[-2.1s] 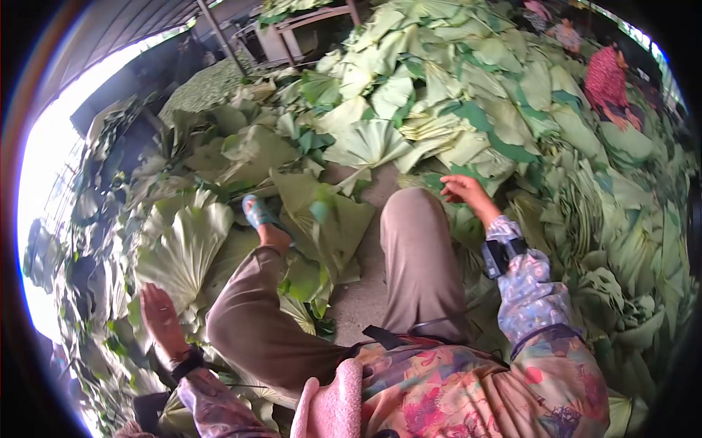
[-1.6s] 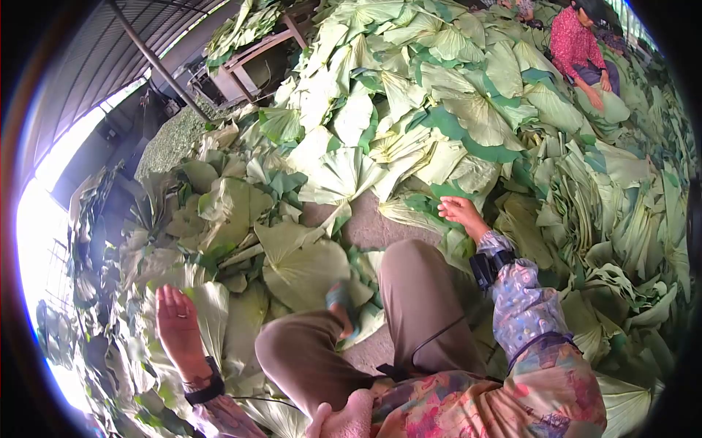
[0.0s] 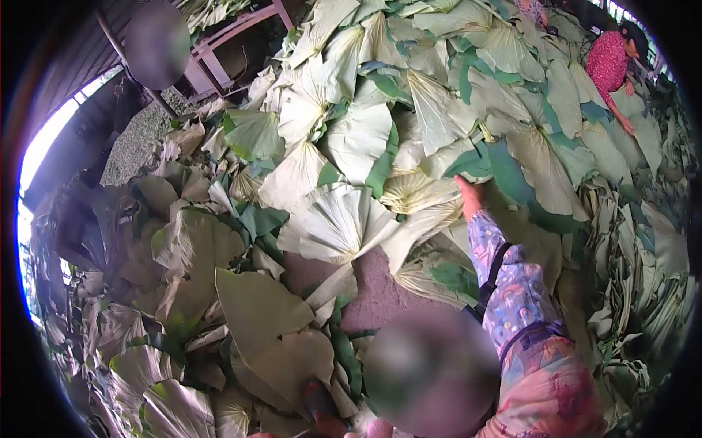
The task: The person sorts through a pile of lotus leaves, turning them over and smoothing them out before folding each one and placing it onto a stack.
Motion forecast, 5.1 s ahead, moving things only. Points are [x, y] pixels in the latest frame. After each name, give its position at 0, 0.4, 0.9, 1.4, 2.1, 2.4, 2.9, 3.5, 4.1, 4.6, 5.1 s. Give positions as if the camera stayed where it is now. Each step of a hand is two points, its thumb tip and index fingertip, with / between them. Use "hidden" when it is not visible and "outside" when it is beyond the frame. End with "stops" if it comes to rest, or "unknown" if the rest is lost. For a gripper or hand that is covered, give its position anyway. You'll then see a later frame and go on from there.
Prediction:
bunch of lotus leaves: hidden [425, 246] [498, 186] [341, 323] [355, 296] [355, 296] hidden hidden hidden hidden hidden
green-edged lotus leaf: hidden hidden hidden hidden [369, 313] [369, 313] [359, 285] [239, 404] [235, 375] [233, 377] [166, 414]
stack of folded lotus leaves: hidden hidden hidden hidden hidden hidden [271, 389] [271, 389] [326, 316] [293, 307] [255, 411]

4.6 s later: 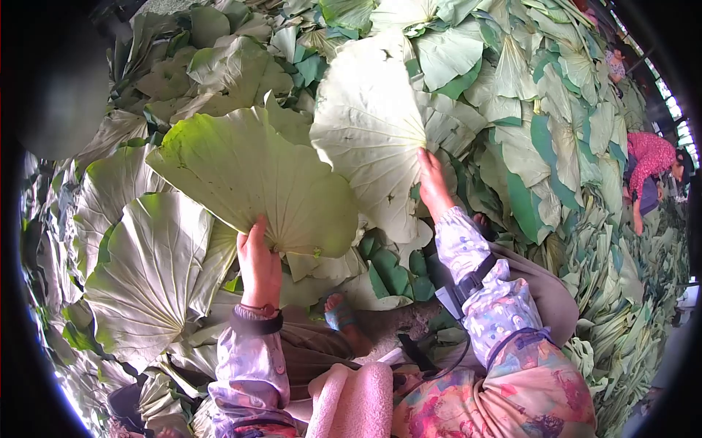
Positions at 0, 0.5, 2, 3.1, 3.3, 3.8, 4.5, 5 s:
green-edged lotus leaf: [258, 184] [141, 225] [167, 249] stops
stack of folded lotus leaves: [371, 129] [306, 205] [281, 192] [266, 200] [251, 200] [236, 202] [233, 161] [269, 188]
pale folded lotus leaf: hidden hidden [402, 142] [399, 137] [359, 115] [222, 194] hidden hidden
green-edged lotus leaf: hidden hidden hidden hidden hidden hidden [346, 160] [155, 66]
left hand: [260, 219]/[260, 210] [269, 225]/[275, 217] [275, 225]/[269, 224] [266, 230]/[267, 221] [262, 225]/[274, 216] [253, 234]/[251, 224] [212, 217]/[211, 213] [257, 226]/[260, 225]
right hand: [417, 147]/[412, 144] [351, 189]/[358, 150] [364, 191]/[354, 172] [455, 122]/[447, 120] [395, 142]/[396, 128] [294, 259]/[274, 232] [382, 155]/[383, 150] [269, 132]/[269, 91]

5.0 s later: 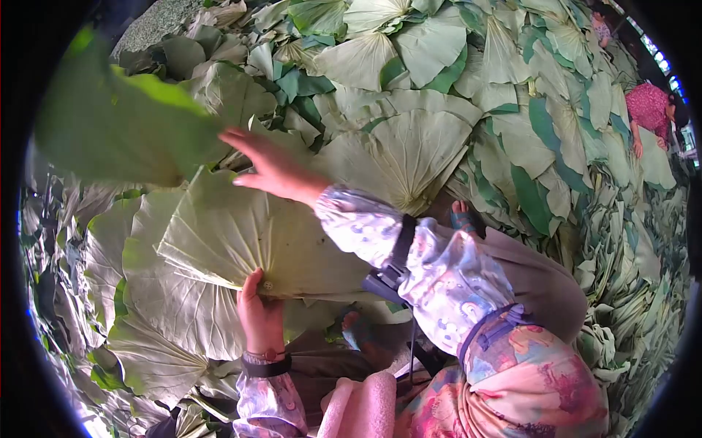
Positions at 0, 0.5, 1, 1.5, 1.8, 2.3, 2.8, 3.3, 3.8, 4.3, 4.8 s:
stack of folded lotus leaves: [258, 241] [254, 217] [232, 233] [227, 234] [235, 230] [252, 219] [234, 227] [227, 233] [234, 239] [258, 218] [217, 223]
green-edged lotus leaf: [126, 123] [108, 252] stops
pale folded lotus leaf: [384, 164] [371, 177] [378, 125] [190, 252] [228, 227] [258, 203] [235, 212] [218, 227] hidden hidden hidden
pale folded lotus leaf: hidden hidden hidden [376, 171] [376, 171] [376, 171] [364, 166] [385, 139] [214, 240] [258, 207] [216, 216]
pale folded lotus leaf: hidden hidden hidden hidden hidden hidden hidden hidden [394, 162] [394, 162] [378, 143]
left hand: [256, 272]/[260, 271] [194, 275]/[199, 262] [215, 277]/[220, 272] [241, 267]/[252, 258] [243, 272]/[239, 265] [224, 260]/[229, 254] [213, 272]/[221, 267] [203, 281]/[212, 270] [238, 269]/[250, 260] [240, 273]/[235, 262] [190, 277]/[196, 271]
right hand: [249, 178]/[238, 136] [413, 193]/[402, 179] [438, 111]/[429, 114] [280, 278]/[266, 255] [333, 254]/[314, 238] [421, 188]/[407, 181] [410, 191]/[397, 182] [436, 135]/[431, 138] [292, 272]/[278, 252] [411, 204]/[393, 186] [424, 157]/[423, 155]

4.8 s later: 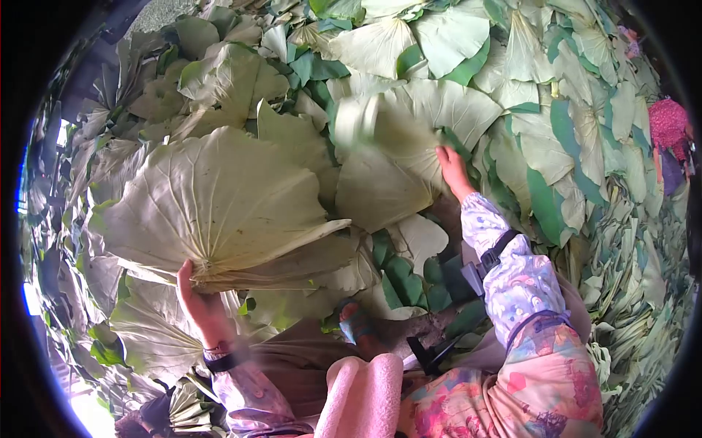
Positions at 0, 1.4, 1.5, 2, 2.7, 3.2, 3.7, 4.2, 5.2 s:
stack of folded lotus leaves: [214, 210] [281, 213] [278, 208] [225, 201] [215, 192] [262, 190] [239, 184] [96, 242] outside
pale folded lotus leaf: [389, 134] [294, 195] [292, 192] [241, 185] [208, 188] hidden hidden hidden hidden
lotus leaf with dark green flap: hidden [408, 161] [409, 153] [404, 134] [395, 105] [339, 81] hidden hidden [205, 215]
left hand: [184, 265]/[191, 258] [250, 258]/[249, 247] [241, 261]/[242, 254] [172, 289]/[171, 273] [154, 291]/[158, 273] [201, 292]/[204, 275] [196, 320]/[212, 301] outside/[123, 437] [252, 431]/[246, 417]
right hand: [436, 152]/[436, 149] [427, 199]/[422, 180] [410, 190]/[408, 171] [408, 173]/[401, 154] [456, 106]/[457, 110] [398, 85]/[401, 71] [240, 323]/[215, 303] unknown

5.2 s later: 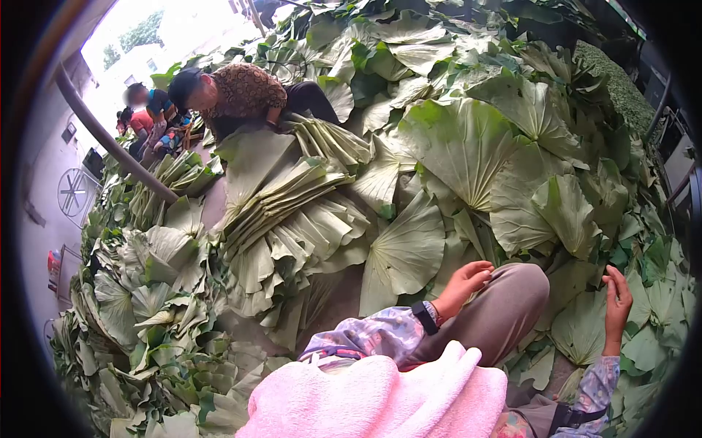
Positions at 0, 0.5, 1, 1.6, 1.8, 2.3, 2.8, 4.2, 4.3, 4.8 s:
broad veined lotus leaf: hidden [612, 334] [612, 334] [607, 326] [624, 256] [576, 247] stops
bunch of lotus leaves: hidden hidden [610, 388] [610, 388] [610, 388] [610, 388] [607, 387] [578, 345] [564, 347] [564, 347]
left hand: [485, 271]/[489, 265] [563, 248]/[568, 239] [633, 310]/[633, 309] [628, 331]/[627, 331] [629, 336]/[628, 335] [618, 330]/[617, 329] [613, 340]/[609, 340] [606, 289]/[608, 289] [605, 285]/[606, 284] [647, 258]/[652, 258]
right hand: [611, 282]/[610, 268] [601, 327]/[602, 321] [577, 374]/[575, 373] [619, 320]/[618, 321] [627, 274]/[632, 269] [600, 365]/[615, 366] [602, 375]/[606, 372] [584, 402]/[585, 400] [572, 408]/[574, 407] [570, 372]/[574, 370]

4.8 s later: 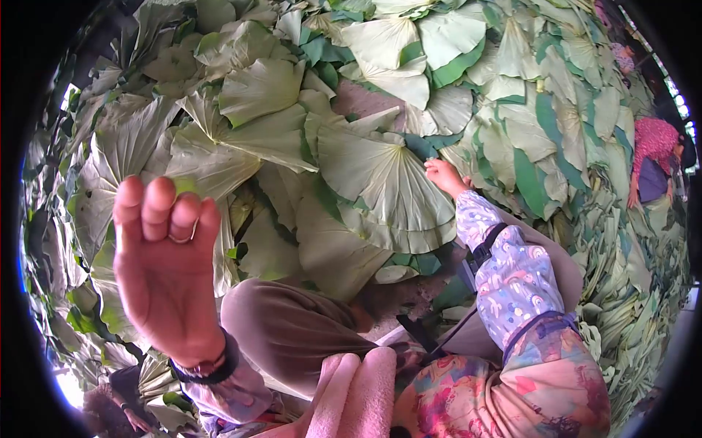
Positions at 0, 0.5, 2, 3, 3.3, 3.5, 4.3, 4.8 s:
fan-shaped lotus leaf: hidden hidden [374, 185] [235, 150] [189, 140] [213, 133] [241, 175] [192, 176]
fan-shaped lotus leaf: hidden hidden hidden [381, 188] [381, 188] [372, 184] [191, 75] [179, 137]
left hand: [115, 250]/[136, 171] [262, 140]/[278, 126] [333, 195]/[344, 185] [227, 178]/[236, 169] [187, 177]/[188, 167] [196, 165]/[198, 157] [251, 187]/[258, 172] [218, 192]/[234, 168]
right hand: [426, 173]/[426, 164] [395, 164]/[403, 145] [403, 162]/[410, 150] [337, 187]/[319, 170] [415, 167]/[419, 154] [402, 171]/[411, 158] [333, 127]/[316, 121] [266, 198]/[246, 191]

